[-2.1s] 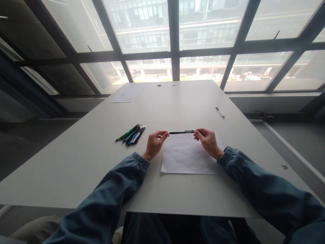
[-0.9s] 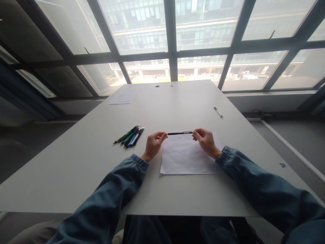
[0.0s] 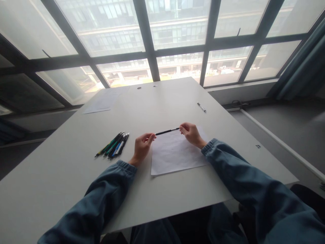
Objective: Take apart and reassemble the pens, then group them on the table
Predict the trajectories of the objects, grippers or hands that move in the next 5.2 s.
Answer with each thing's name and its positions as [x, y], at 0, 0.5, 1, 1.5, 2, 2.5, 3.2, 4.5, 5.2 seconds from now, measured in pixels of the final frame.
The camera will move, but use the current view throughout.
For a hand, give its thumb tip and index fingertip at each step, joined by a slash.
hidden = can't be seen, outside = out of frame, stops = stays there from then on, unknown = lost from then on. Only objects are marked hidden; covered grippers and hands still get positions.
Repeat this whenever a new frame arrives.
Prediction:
left hand: [155, 135]/[156, 137] [156, 134]/[156, 136] [154, 135]/[156, 137] [154, 135]/[155, 138] [154, 135]/[156, 138] [153, 135]/[155, 139] [154, 135]/[155, 140] [153, 135]/[154, 143] [153, 135]/[153, 145]

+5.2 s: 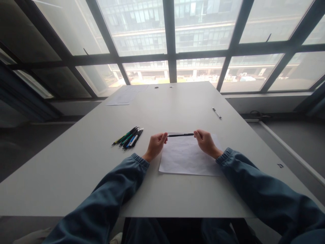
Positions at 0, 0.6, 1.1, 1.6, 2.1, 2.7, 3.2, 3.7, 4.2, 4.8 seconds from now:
left hand: [168, 133]/[166, 143] [167, 133]/[165, 143] [169, 134]/[169, 138] [170, 137]/[169, 138] [170, 137]/[167, 144] [169, 135]/[170, 138] [171, 136]/[170, 136] [172, 138]/[171, 133] [171, 136]/[170, 137] [171, 136]/[170, 136]
right hand: [194, 131]/[196, 139] [194, 131]/[195, 139] [191, 133]/[190, 133] [191, 134]/[192, 140] [191, 134]/[192, 140] [191, 135]/[191, 136] stops

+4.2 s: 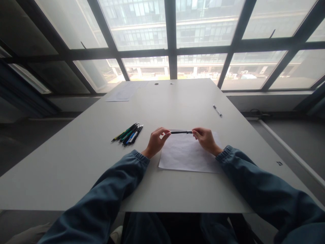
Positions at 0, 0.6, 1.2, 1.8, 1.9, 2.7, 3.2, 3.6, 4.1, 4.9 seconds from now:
black pen barrel: [182, 131] [183, 132] [182, 132] [182, 132] [183, 132] [183, 130] [184, 130] [192, 122] [187, 130] [186, 134]
thin ink refill: hidden hidden hidden hidden hidden [170, 130] [170, 129] [163, 122] [178, 133] [180, 137]
left hand: [171, 133]/[170, 134] [171, 133]/[170, 133] [170, 133]/[170, 130] [170, 133]/[169, 135] [170, 132]/[168, 137] [169, 132]/[171, 129] [167, 130]/[168, 130] [158, 125]/[160, 125] [172, 135]/[173, 136] [175, 137]/[175, 137]
right hand: [192, 131]/[192, 133] [192, 131]/[192, 133] [192, 131]/[192, 133] [192, 131]/[191, 133] [192, 131]/[191, 133] [193, 130]/[192, 132] [194, 129]/[193, 131] [201, 124]/[200, 125] [195, 129]/[194, 129] [189, 135]/[187, 134]

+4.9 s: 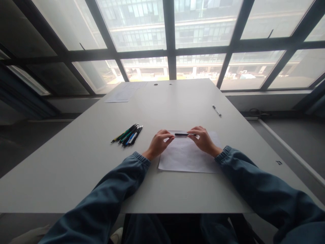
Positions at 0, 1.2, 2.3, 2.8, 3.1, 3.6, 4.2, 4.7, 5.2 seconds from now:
left hand: [174, 138]/[175, 138] [175, 141]/[177, 140] [171, 139]/[174, 136] [168, 137]/[172, 133] [166, 137]/[171, 133] [161, 131]/[163, 125] [162, 134]/[163, 129] stops
right hand: [188, 135]/[187, 134] [190, 139]/[188, 140] [194, 129]/[192, 136] [199, 131]/[196, 129] [198, 133]/[194, 128] [204, 125]/[199, 121] [200, 130]/[197, 129] stops

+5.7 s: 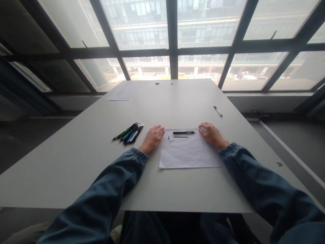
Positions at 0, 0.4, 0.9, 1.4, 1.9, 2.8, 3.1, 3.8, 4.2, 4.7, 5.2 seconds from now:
thin ink refill: [181, 137] [181, 137] [181, 137] [181, 137] [182, 135] [182, 133] [180, 135] [179, 135] [182, 130] [182, 133] [180, 134]
small pen spring: [172, 140] [172, 140] [172, 140] [172, 140] [172, 139] [171, 133] [172, 134] hidden hidden hidden hidden
left hand: [163, 131]/[164, 128] [165, 130]/[166, 129] [173, 139]/[172, 139] [172, 141]/[172, 141] [172, 140]/[171, 140] [170, 134]/[170, 135] [172, 135]/[172, 136] [175, 140]/[174, 128] [170, 138]/[171, 133] [171, 133]/[171, 132] [172, 134]/[172, 133]
right hand: [200, 129]/[199, 128] [200, 127]/[199, 124] [189, 135]/[189, 136] [189, 137]/[189, 139] [190, 135]/[190, 138] stops

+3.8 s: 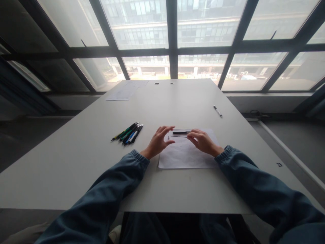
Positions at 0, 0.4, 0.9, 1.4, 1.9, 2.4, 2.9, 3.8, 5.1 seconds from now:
black pen barrel: [183, 132] [183, 132] [183, 132] [183, 132] [183, 132] [183, 132] [183, 132] [183, 132] [190, 127]
thin ink refill: [179, 136] [182, 131] [182, 134] [180, 135] [180, 135] [180, 137] [180, 138] [177, 131] [168, 127]
left hand: [175, 140]/[174, 128] [170, 139]/[171, 133] [170, 134]/[170, 133] [172, 135]/[172, 134] [173, 137]/[174, 135] [175, 138]/[176, 138] [175, 139]/[176, 138] [170, 134]/[172, 134] [163, 130]/[164, 129]
right hand: [189, 137]/[187, 140] [191, 133]/[190, 136] [191, 134]/[189, 137] [190, 135]/[189, 138] [189, 136]/[188, 138] [189, 138]/[187, 141] [189, 138]/[188, 141] [191, 135]/[187, 133] [196, 129]/[192, 127]

